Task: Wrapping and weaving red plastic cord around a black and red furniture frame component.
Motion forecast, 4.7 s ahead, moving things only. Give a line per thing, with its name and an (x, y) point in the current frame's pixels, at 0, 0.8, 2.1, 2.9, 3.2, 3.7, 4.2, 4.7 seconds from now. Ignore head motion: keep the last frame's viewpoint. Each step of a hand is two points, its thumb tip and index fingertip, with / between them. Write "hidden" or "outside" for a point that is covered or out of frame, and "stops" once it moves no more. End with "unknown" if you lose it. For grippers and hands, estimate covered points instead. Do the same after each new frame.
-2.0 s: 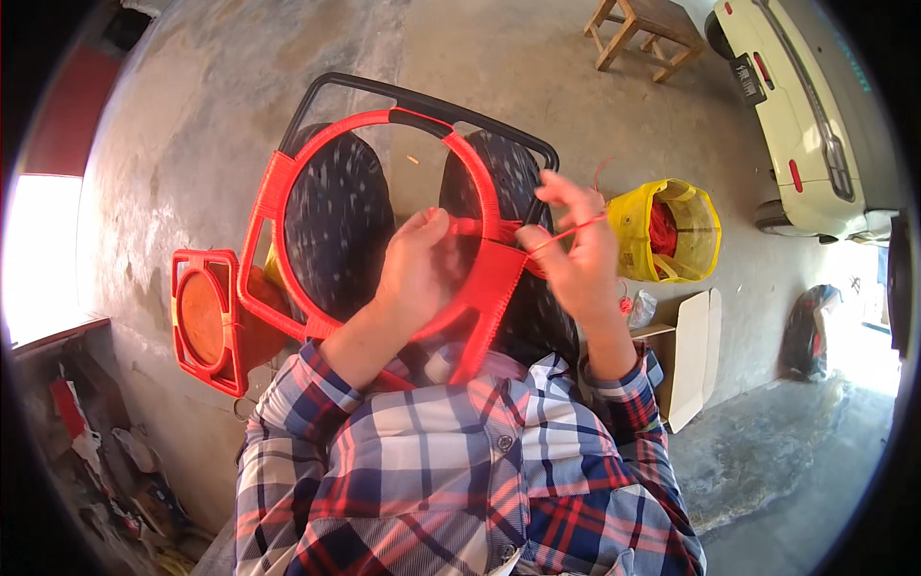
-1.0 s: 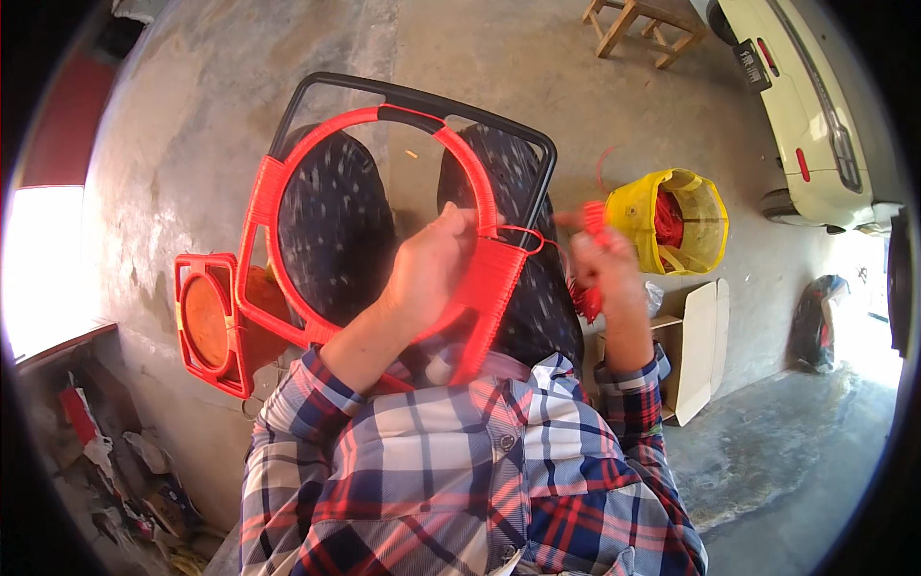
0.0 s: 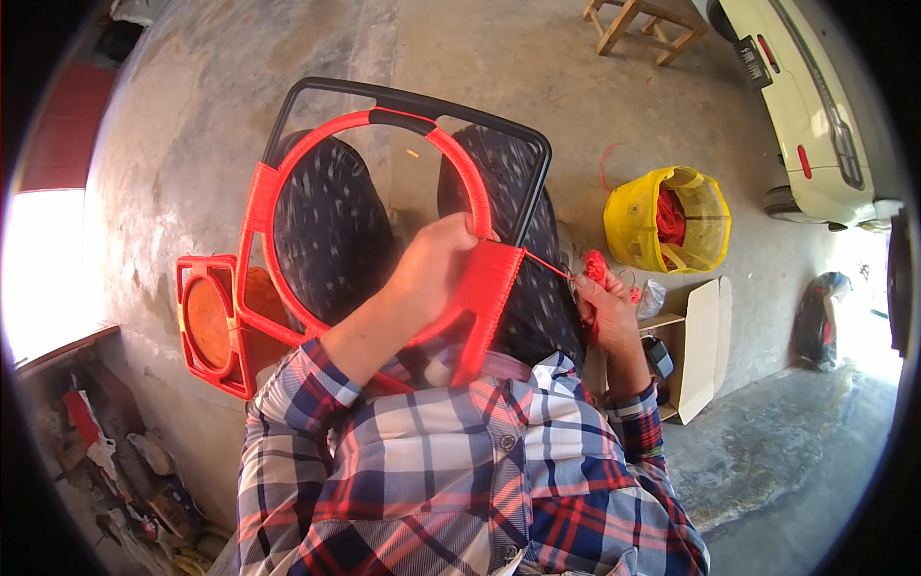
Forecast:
black and red furniture frame: (390, 232) (383, 229) (391, 231) (390, 232) (383, 231) (384, 225) (395, 222) (346, 238)
bundle of red plastic cord: (596, 288) (502, 201) (577, 266) (583, 294) (664, 276) (540, 284) (539, 178) (644, 285)
left hand: (471, 239)/(495, 234) (457, 231)/(462, 216) (468, 223)/(487, 228) (469, 243)/(493, 236) (469, 223)/(498, 236) (496, 230)/(505, 236) (512, 237)/(519, 248) (451, 219)/(457, 229)
right hand: (582, 273)/(586, 289) (541, 222)/(562, 216) (559, 243)/(563, 229) (573, 274)/(585, 269) (689, 239)/(682, 236) (547, 297)/(539, 267) (526, 181)/(538, 124) (667, 256)/(653, 249)

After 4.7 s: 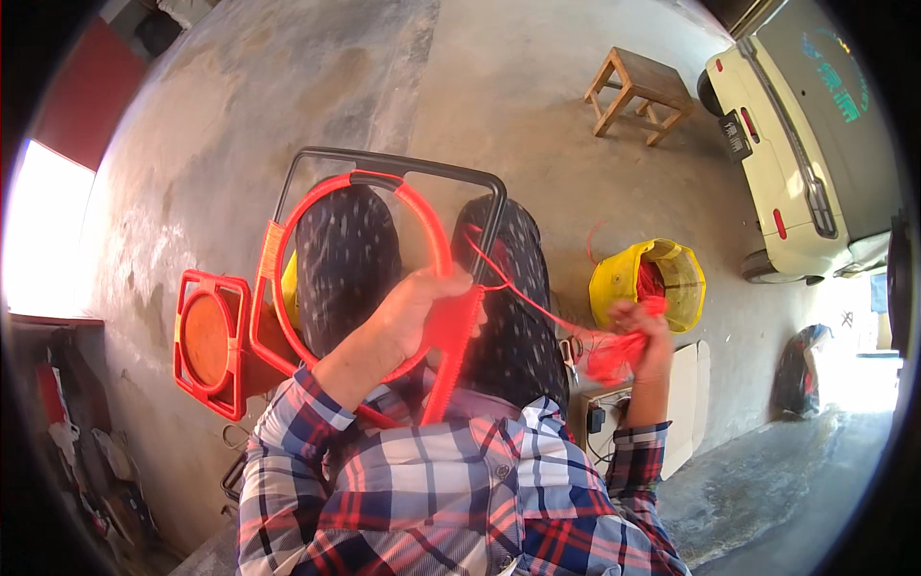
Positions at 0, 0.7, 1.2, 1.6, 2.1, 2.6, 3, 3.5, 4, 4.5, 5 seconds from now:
black and red furniture frame: (371, 281) (377, 282) (378, 282) (385, 283) (401, 256) (260, 218) (303, 216) (374, 281) (377, 286) (381, 279) (384, 280)
bundle of red plastic cord: (625, 343) (561, 344) (589, 285) (492, 228) (570, 297) (578, 314) (576, 314) (545, 300) (487, 285) (532, 269) (527, 285)
left hand: (465, 275)/(468, 284) (473, 278)/(481, 284) (456, 273)/(473, 267) (458, 271)/(466, 242) (479, 310)/(488, 280) (178, 328)/(342, 263) (259, 298)/(414, 263) (453, 251)/(462, 265) (461, 269)/(473, 281) (468, 265)/(479, 279) (456, 273)/(441, 240)
right hand: (645, 317)/(633, 311) (535, 346)/(543, 358) (585, 269)/(583, 267) (515, 233)/(508, 214) (572, 264)/(560, 257) (584, 287)/(558, 282) (581, 283)/(551, 277) (523, 288)/(517, 283) (493, 292)/(502, 280) (507, 275)/(514, 279) (513, 279)/(514, 289)

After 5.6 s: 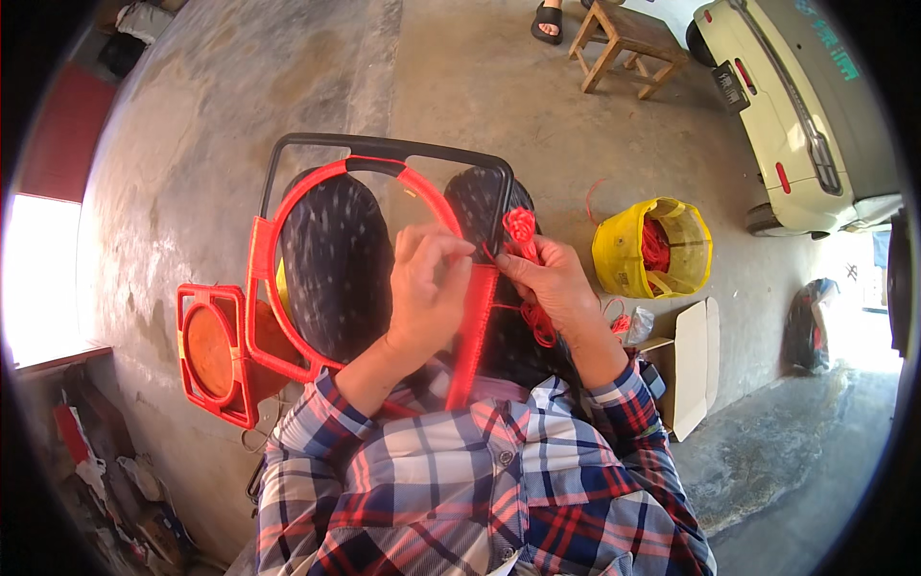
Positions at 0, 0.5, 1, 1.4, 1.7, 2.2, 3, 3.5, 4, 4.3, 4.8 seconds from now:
black and red furniture frame: (374, 268) (373, 271) (375, 277) (372, 273) (387, 267) (402, 270) (388, 272) stops
bundle of red plastic cord: (528, 274) (510, 286) (494, 264) (479, 268) (508, 270) (508, 270) (502, 270) (507, 264) (565, 254) (564, 251) (595, 262)
yellow bag holding red cord: (652, 249) (652, 249) (652, 249) (652, 249) (666, 253) (658, 250) (648, 316) (672, 329) stops
left hand: (459, 261)/(463, 250) (490, 279)/(515, 251) (484, 265)/(497, 227) (472, 265)/(472, 251) (469, 256)/(467, 245) (467, 254)/(469, 244) (459, 255)/(462, 244) (480, 265)/(481, 254) (478, 266)/(476, 237) (481, 263)/(482, 240) (467, 254)/(470, 237)
right hand: (510, 248)/(509, 258) (498, 311)/(497, 290) (508, 282)/(502, 256) (513, 268)/(523, 246) (643, 294)/(660, 278) (638, 302)/(640, 299) (635, 369)/(637, 376) (537, 286)/(543, 269) (561, 257)/(562, 249) (572, 237)/(563, 224) (622, 266)/(627, 234)

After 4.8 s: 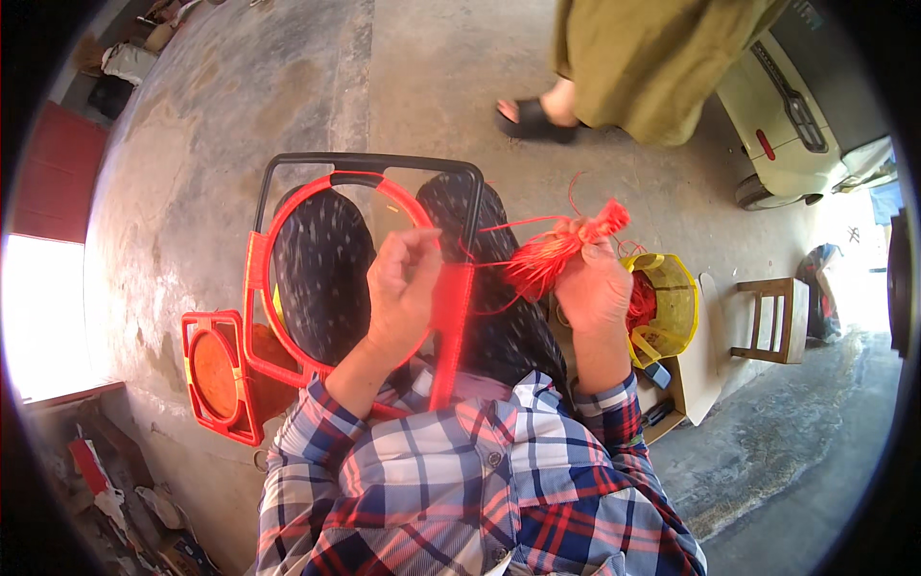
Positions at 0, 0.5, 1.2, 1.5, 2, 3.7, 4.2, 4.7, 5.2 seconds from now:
bundle of red plastic cord: (561, 251) (635, 239) (574, 179) (458, 236) (468, 234) (663, 285) (495, 329) (464, 275) (472, 262)
left hand: (435, 256)/(437, 240) (437, 250)/(437, 231) (427, 247)/(421, 224) (420, 238)/(428, 211) (424, 235)/(461, 228) (439, 262)/(440, 268) (413, 254)/(439, 258) (399, 253)/(413, 258) (389, 261)/(395, 251)
right hand: (588, 252)/(590, 219) (682, 243)/(676, 228) (580, 185)/(581, 172) (458, 224)/(458, 207) (507, 250)/(514, 245) (670, 286)/(660, 275) (509, 328)/(502, 307) (482, 254)/(492, 203) (504, 265)/(503, 254)

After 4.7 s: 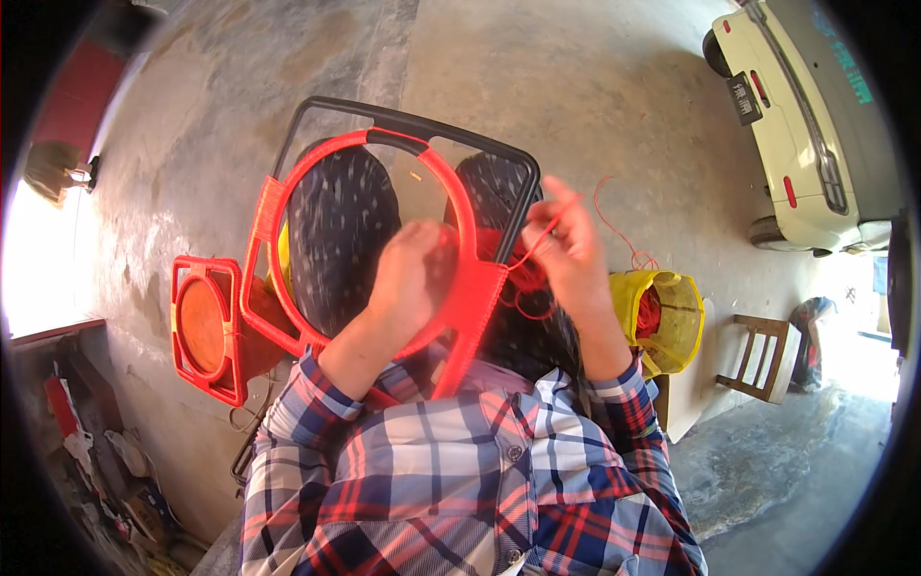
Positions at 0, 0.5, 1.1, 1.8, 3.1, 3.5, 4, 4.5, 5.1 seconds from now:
bundle of red plastic cord: (497, 259) (512, 248) (591, 286) (533, 264) (626, 286) (543, 262) (535, 262) (540, 265) (562, 283)
left hand: (432, 225)/(446, 233) (425, 232)/(433, 222) (456, 258)/(482, 237) (458, 258)/(485, 242) (455, 262)/(478, 250) (454, 258)/(480, 248) (451, 255)/(479, 248) (454, 259)/(479, 249) (457, 266)/(486, 248)
right hand: (519, 241)/(535, 191) (545, 258)/(544, 246) (589, 262)/(584, 266) (509, 267)/(506, 267) (610, 275)/(608, 277) (520, 262)/(516, 273) (516, 263)/(515, 276) (521, 266)/(519, 278) (545, 284)/(546, 300)

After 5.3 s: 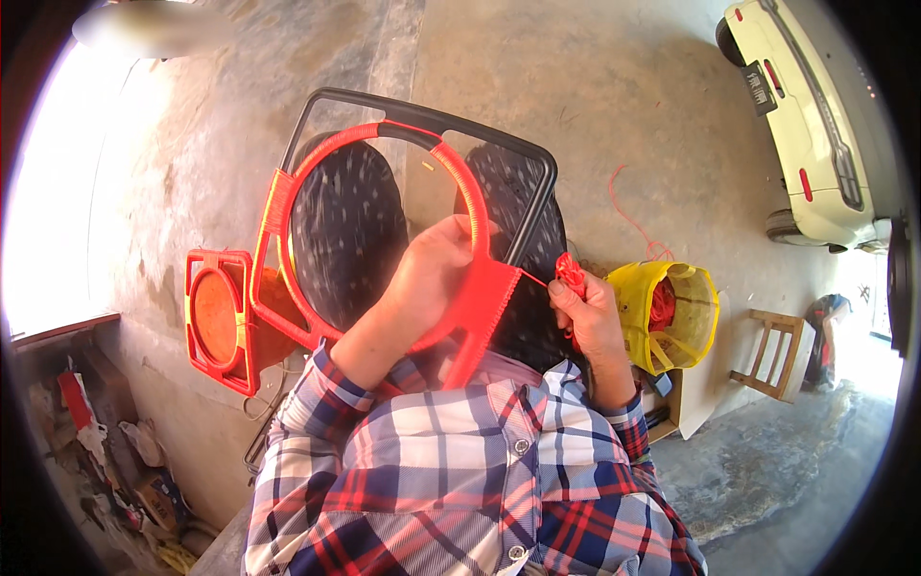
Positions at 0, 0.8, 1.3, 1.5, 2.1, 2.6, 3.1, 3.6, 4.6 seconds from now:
black and red furniture frame: (396, 240) (389, 244) (392, 244) (393, 242) (368, 238) (364, 236) (366, 245) (379, 248) (375, 248)
bundle of red plastic cord: (571, 284) (571, 224) (537, 203) (519, 191) (699, 323) (561, 264) (657, 284) (512, 225) (626, 294)
left hand: (462, 252)/(490, 227) (445, 205)/(483, 204) (458, 210)/(498, 197) (469, 212)/(502, 203) (494, 233)/(497, 243) (492, 226)/(495, 234) (489, 231)/(493, 238) (490, 240)/(488, 245) (484, 233)/(482, 239)
right hand: (554, 282)/(555, 297) (572, 234)/(574, 217) (562, 218)/(579, 216) (525, 253)/(541, 248) (724, 284)/(713, 260) (541, 266)/(541, 252) (664, 256)/(663, 236) (511, 219)/(517, 168) (643, 252)/(629, 247)

